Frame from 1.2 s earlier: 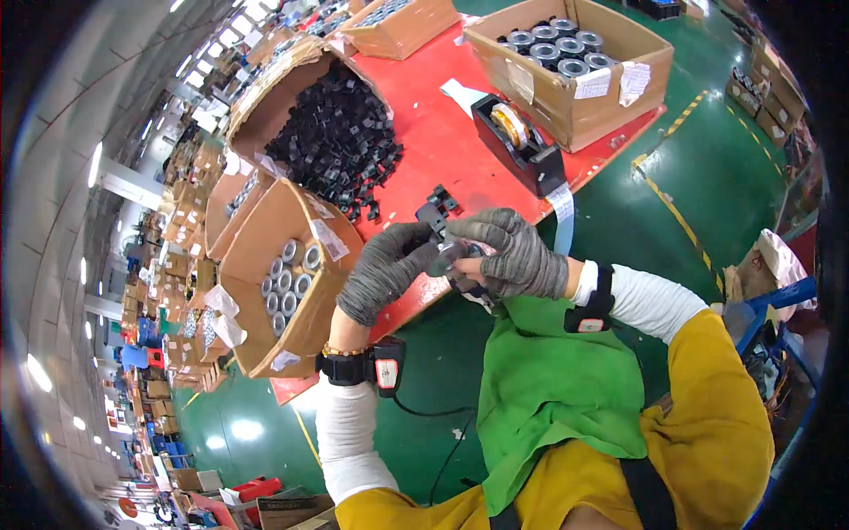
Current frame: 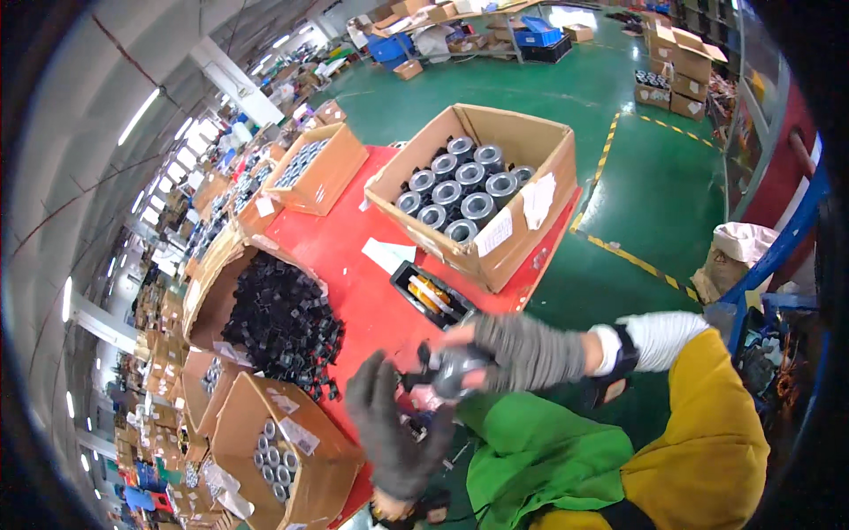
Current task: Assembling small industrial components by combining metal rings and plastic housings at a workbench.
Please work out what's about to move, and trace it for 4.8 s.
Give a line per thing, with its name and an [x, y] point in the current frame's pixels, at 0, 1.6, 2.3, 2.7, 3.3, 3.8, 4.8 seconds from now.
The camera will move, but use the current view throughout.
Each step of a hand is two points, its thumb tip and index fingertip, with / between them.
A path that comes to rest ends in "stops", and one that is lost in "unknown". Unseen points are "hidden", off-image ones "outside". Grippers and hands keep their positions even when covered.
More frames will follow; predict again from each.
metal ring with black clip attached: [455, 371] [519, 166] stops
left hand: [433, 408]/[380, 372] [298, 481]/[293, 471] [281, 438]/[282, 431] [307, 455]/[305, 440] [315, 455]/[308, 443] [294, 441]/[294, 434] [385, 438]/[372, 424]
right hand: [470, 385]/[447, 338] [552, 112]/[553, 104] unknown

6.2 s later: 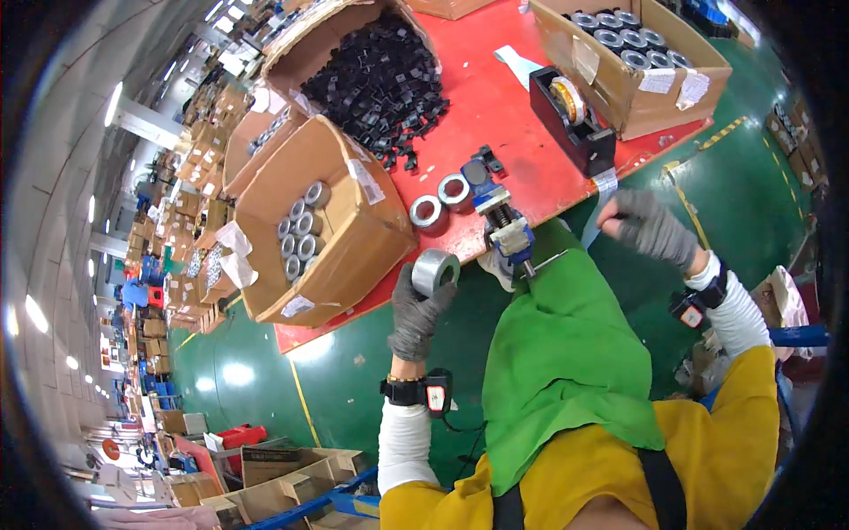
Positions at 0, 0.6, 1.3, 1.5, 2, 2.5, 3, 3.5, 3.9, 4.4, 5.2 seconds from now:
silver metal ring: [435, 272] [479, 221] [487, 213] stops
strip of white labels: [601, 201] [601, 201] [601, 201] [601, 201] [601, 201] [601, 201] [601, 201] [601, 201] [601, 201] [606, 209] [613, 221]
metal vise handle: [544, 264] [544, 264] [535, 276] [538, 276] [537, 279] [532, 279] stops
left hand: [453, 287]/[432, 259] [479, 242]/[462, 208] [446, 260]/[434, 245] [450, 239]/[440, 225] [453, 210]/[449, 192] [447, 192]/[450, 178] [446, 146]/[436, 141] [460, 167]/[458, 157] [515, 248]/[517, 226] [595, 213]/[576, 200] [620, 265]/[619, 248]
right hand: [611, 225]/[608, 218] [557, 290]/[544, 257] [535, 304]/[538, 279] [541, 304]/[542, 275] [540, 302]/[543, 275] [537, 304]/[539, 279] [534, 308]/[533, 285] [604, 252]/[607, 234] [616, 197]/[631, 179] [571, 164]/[601, 132] [649, 231]/[651, 220]

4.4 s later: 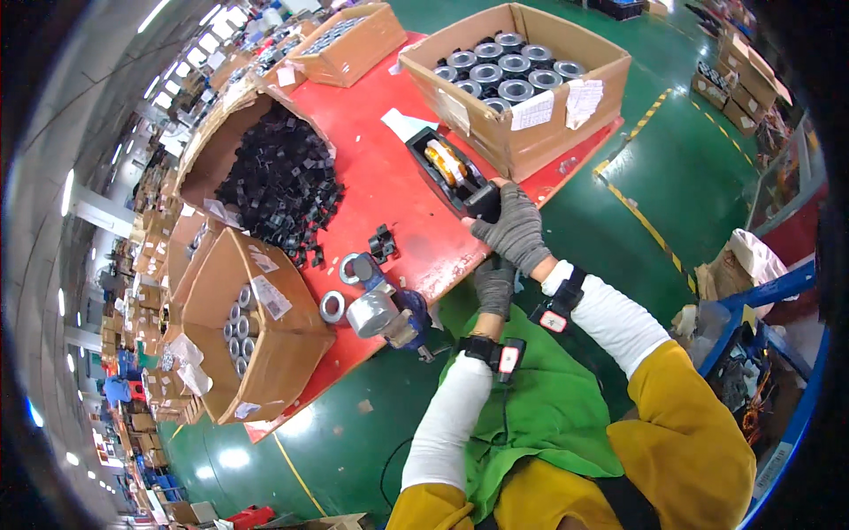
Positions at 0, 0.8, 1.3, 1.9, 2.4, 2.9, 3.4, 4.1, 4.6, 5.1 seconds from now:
black plastic clip: [377, 246] [377, 246] [377, 246] [377, 246] [377, 246] [377, 246] [350, 199] [427, 338] [439, 356] [441, 373]
left hand: [515, 257]/[496, 247] [545, 307]/[543, 289] [543, 304]/[543, 287] [541, 302]/[542, 287] [501, 399]/[511, 367] [354, 241]/[349, 243] [354, 212]/[356, 204] [421, 339]/[435, 313] [430, 351]/[447, 327] [437, 380]/[443, 348]
right hand: [472, 223]/[500, 179] [565, 271]/[566, 258] [552, 289]/[555, 277] [551, 291]/[553, 273] [576, 301]/[582, 289] [562, 300]/[570, 289] [549, 296]/[559, 288] [450, 350]/[453, 335] [455, 363]/[461, 349] [461, 374]/[460, 337]

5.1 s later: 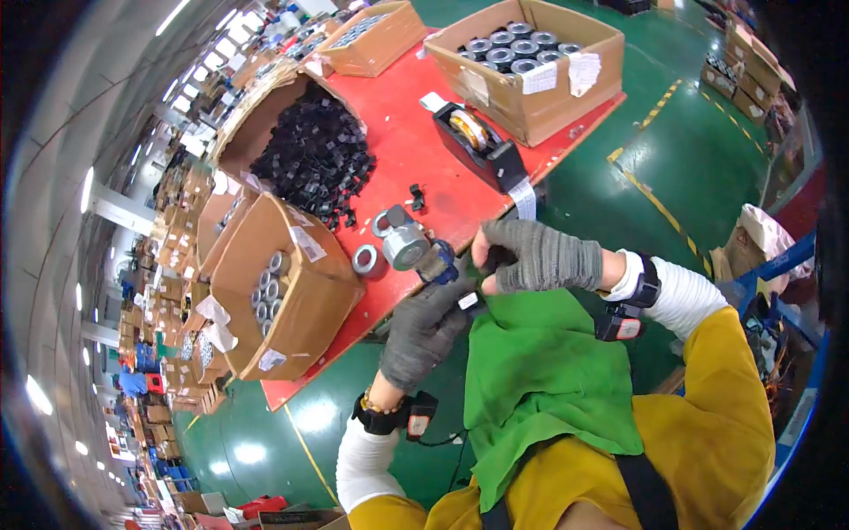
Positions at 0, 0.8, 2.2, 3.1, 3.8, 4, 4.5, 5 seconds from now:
black plastic clip: [468, 301] [396, 247] [392, 239] stops
left hand: [464, 314]/[469, 280] [380, 253]/[384, 248] [496, 148]/[531, 161] [474, 191]/[493, 186] [355, 246]/[389, 237] [342, 241]/[390, 221] [428, 315]/[436, 313] [462, 311]/[466, 316]
right hand: [487, 297]/[485, 263] [402, 225]/[408, 223] [598, 245]/[606, 234] [568, 305]/[565, 291] [493, 352]/[485, 335] [493, 350]/[486, 333] [490, 341]/[480, 325] [465, 304]/[459, 289]

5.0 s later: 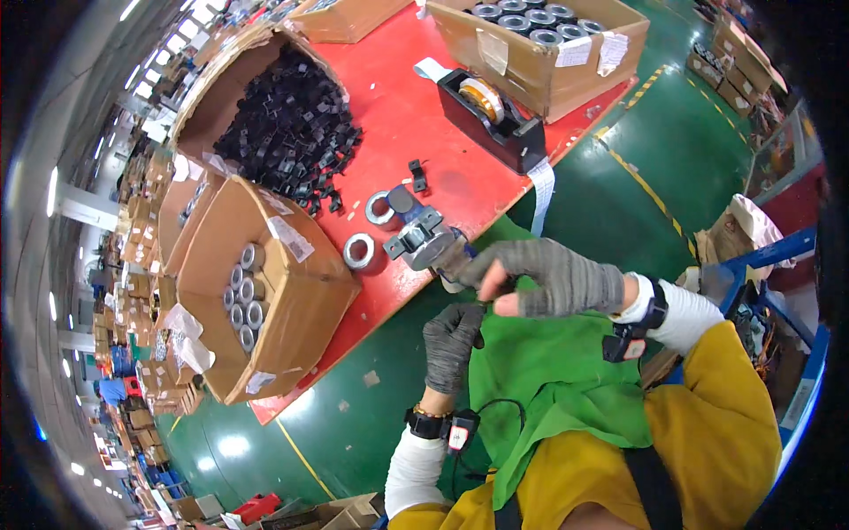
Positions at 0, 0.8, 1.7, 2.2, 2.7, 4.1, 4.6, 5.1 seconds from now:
silver metal ring: [430, 244] [430, 244] [430, 244] [443, 245] [426, 227] hidden hidden hidden
left hand: [479, 309]/[481, 313] [390, 237]/[398, 234] [357, 206]/[356, 188] [424, 240]/[415, 217] [442, 234]/[402, 195] [249, 369]/[230, 356] [252, 308]/[255, 300] [296, 311]/[298, 303]
right hand: [500, 309]/[489, 289] [473, 245]/[431, 251] [414, 240]/[412, 229] [465, 272]/[447, 258] [483, 302]/[484, 281] [472, 13]/[473, 20] [536, 28]/[531, 22] [532, 35]/[532, 31]

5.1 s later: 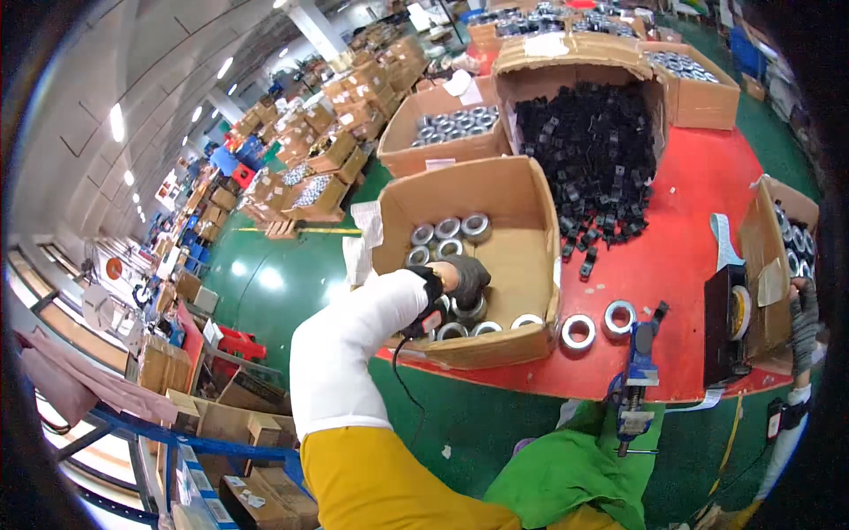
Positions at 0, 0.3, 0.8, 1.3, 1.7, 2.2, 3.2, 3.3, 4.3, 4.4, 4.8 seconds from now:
silver metal ring: [467, 305] [472, 229] [628, 363] [630, 382] [643, 398] [643, 398] [643, 398] [643, 398] [643, 398] [643, 398] hidden
black plastic clip: hidden hidden hidden hidden hidden hidden hidden hidden [665, 280] [629, 302] [610, 393]
metal vise handle: [635, 452] [635, 452] [635, 452] [619, 443] [613, 443] [613, 443] [613, 443] [613, 443] hidden hidden hidden
left hand: [466, 297]/[471, 289] [457, 228]/[455, 203] [616, 369]/[641, 316] [619, 383]/[650, 336] [621, 423]/[650, 382] [653, 450]/[662, 418] [651, 470]/[661, 448] [636, 487]/[652, 466] [644, 263]/[647, 257] [625, 311]/[636, 296] [600, 394]/[621, 388]
right hand: [793, 287]/[795, 280] [795, 287]/[796, 282] [674, 431]/[688, 415] [608, 455]/[628, 430] [633, 435]/[641, 424] [675, 439]/[689, 418] [675, 458]/[687, 457] [675, 463]/[686, 462] [703, 432]/[713, 430] [690, 415]/[701, 416] [640, 435]/[646, 425]

